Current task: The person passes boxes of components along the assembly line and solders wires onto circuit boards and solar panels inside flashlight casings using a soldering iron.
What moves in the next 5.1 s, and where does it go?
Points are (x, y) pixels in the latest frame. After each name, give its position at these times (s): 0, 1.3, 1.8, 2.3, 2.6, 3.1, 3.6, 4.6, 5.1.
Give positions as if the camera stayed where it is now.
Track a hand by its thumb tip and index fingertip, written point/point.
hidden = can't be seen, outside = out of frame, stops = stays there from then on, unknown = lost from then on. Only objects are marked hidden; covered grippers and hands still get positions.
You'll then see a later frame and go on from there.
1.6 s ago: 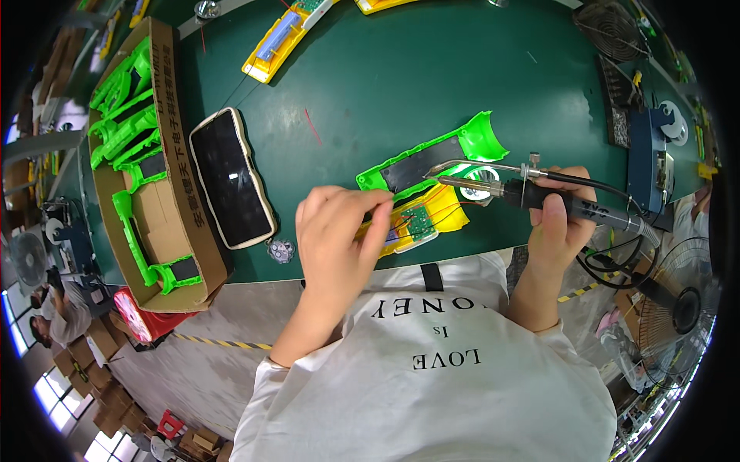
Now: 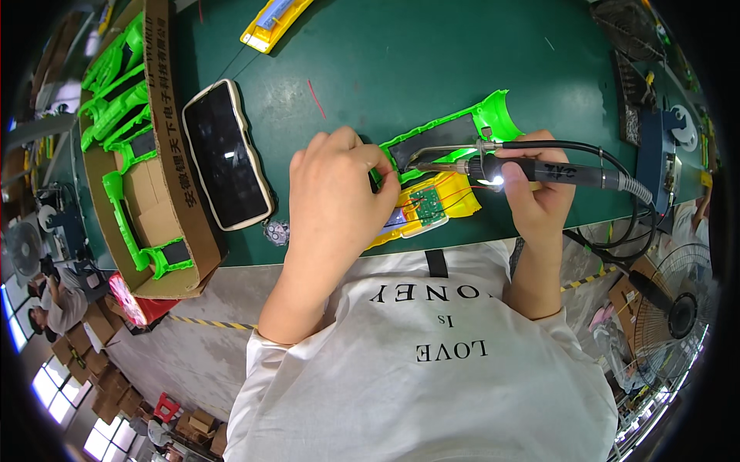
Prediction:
soldering iron with solder feed tube: (497, 169) (494, 171) (492, 173) (491, 173) (499, 170) (590, 144) (583, 144) (497, 168) (491, 169)
right hand: (499, 167)/(506, 153) (494, 170)/(502, 153) (496, 174)/(501, 157) (494, 177)/(500, 157) (501, 172)/(509, 155) (613, 167)/(608, 146) (607, 164)/(601, 142) (505, 167)/(512, 153) (498, 166)/(506, 152)

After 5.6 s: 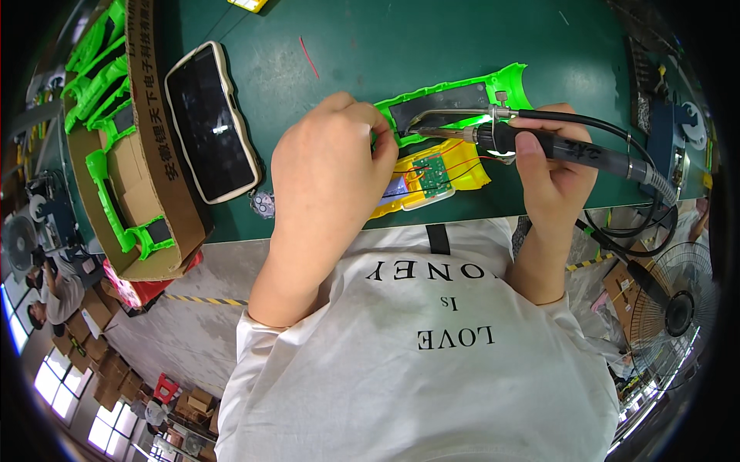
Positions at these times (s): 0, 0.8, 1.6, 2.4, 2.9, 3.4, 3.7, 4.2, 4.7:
soldering iron with solder feed tube: (503, 139) (501, 138) (505, 133) (506, 135) (505, 129) (502, 130) (500, 130) (527, 125) (558, 119)

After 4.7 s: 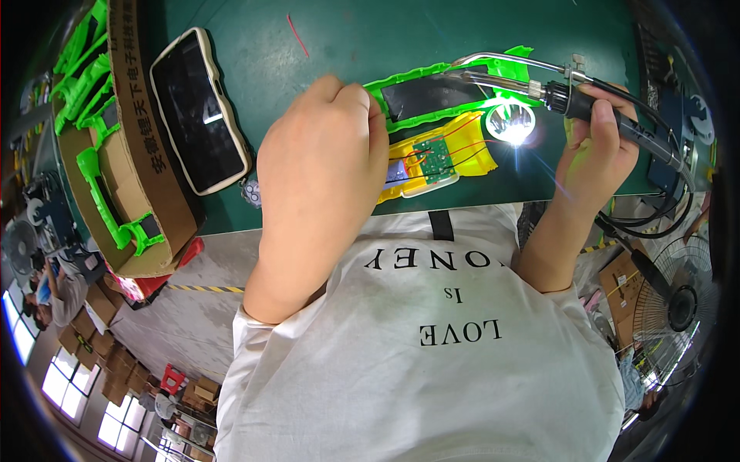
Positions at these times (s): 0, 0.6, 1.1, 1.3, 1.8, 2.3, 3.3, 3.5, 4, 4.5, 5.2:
soldering iron with solder feed tube: (570, 100) (554, 76) (540, 80) (558, 80) (554, 77) (558, 79) (587, 92) (590, 101) (592, 128) (553, 119) (547, 119)
green casing half with solar panel: (444, 91) (446, 88) (421, 85) (423, 78) (458, 81) (462, 82) (404, 82) stops
left hand: (367, 120)/(359, 119) (427, 139)/(421, 118) (430, 126)/(431, 114) (428, 110)/(433, 95) (445, 96)/(444, 88) (432, 92)/(426, 89) (439, 127)/(448, 116) (437, 127)/(442, 113) (423, 124)/(427, 113) (414, 117)/(410, 107) (411, 109)/(405, 104)
right hand: (597, 93)/(587, 83) (586, 78)/(568, 68) (573, 77)/(556, 71) (590, 86)/(569, 72) (585, 81)/(562, 65) (590, 84)/(566, 68) (614, 102)/(592, 84) (620, 109)/(599, 93) (620, 133)/(616, 117) (570, 127)/(572, 112) (556, 123)/(563, 109)

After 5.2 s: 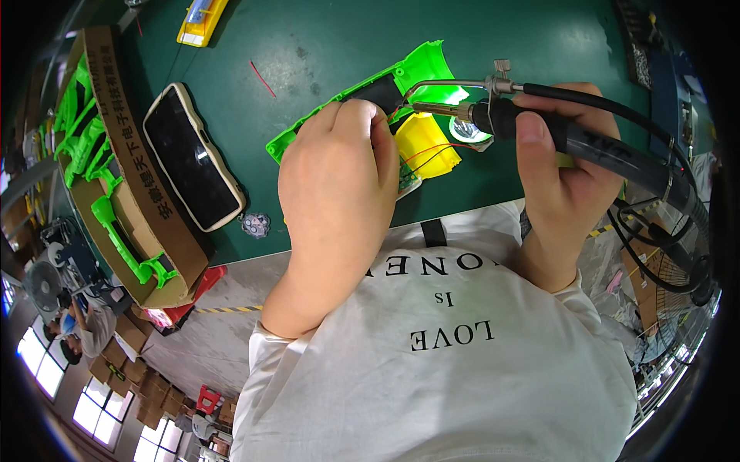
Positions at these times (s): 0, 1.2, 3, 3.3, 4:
soldering iron with solder feed tube: (506, 119) (493, 114) (494, 110) (492, 110) (500, 112)
right hand: (517, 122)/(523, 105) (502, 115)/(507, 102) (501, 110)/(508, 94) (500, 111)/(507, 94) (517, 112)/(520, 95)

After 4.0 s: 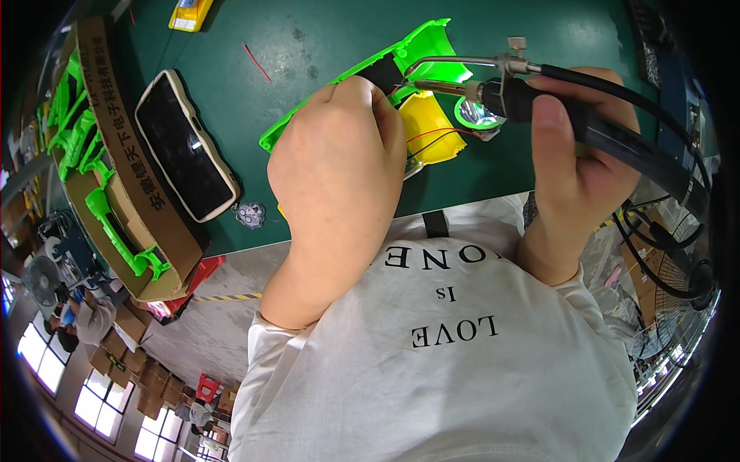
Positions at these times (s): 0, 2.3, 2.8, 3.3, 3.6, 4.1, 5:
soldering iron with solder feed tube: (515, 100) (506, 94) (509, 95) (549, 98) (557, 100) (608, 98) (613, 120)
green casing half with solar panel: (372, 72) (372, 72) (372, 72) (372, 72) (372, 72) (386, 83) (380, 107)
right hand: (532, 102)/(536, 84) (518, 94)/(522, 77) (524, 94)/(531, 77) (586, 99)/(582, 77) (599, 107)/(592, 85) (633, 105)/(620, 89) (636, 127)/(621, 110)

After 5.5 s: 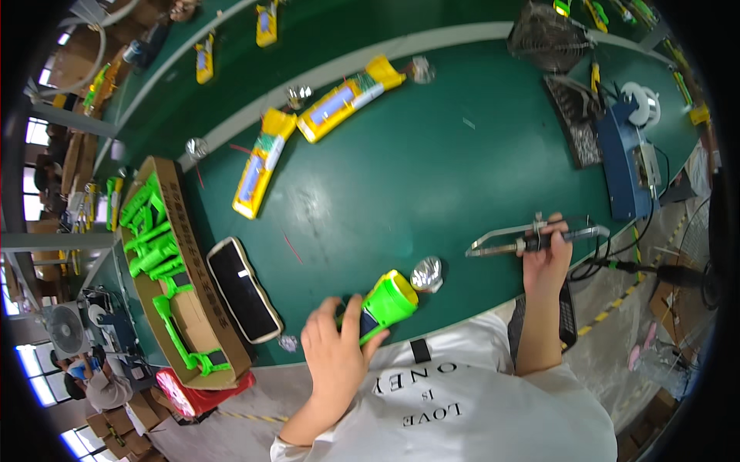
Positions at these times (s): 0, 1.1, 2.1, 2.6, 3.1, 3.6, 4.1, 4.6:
soldering iron with solder feed tube: (535, 243) (549, 260) (591, 235) (564, 268) (519, 287) (475, 295) (466, 298) (461, 301)
green casing half with solar panel: (372, 315) (344, 11) (344, 11) hidden hidden hidden hidden hidden
yellow flashlight casing with circuit board: (393, 281) (361, 13) (361, 13) hidden hidden hidden hidden hidden
yellow flashlight casing with circuit board: (267, 23) (267, 23) (379, 231) (405, 270) (403, 275) (402, 284) stops
left hand: (380, 333)/(353, 299) outside (359, 290)/(335, 250) (379, 297)/(372, 278) (383, 285)/(380, 283) (378, 288)/(376, 286) (377, 288)/(376, 286) unknown
right hand: (555, 232)/(546, 233) (565, 259)/(557, 255) (613, 245)/(600, 230) (591, 274)/(574, 258) (541, 286)/(537, 272) (483, 300)/(487, 284) (474, 305)/(480, 286) unknown

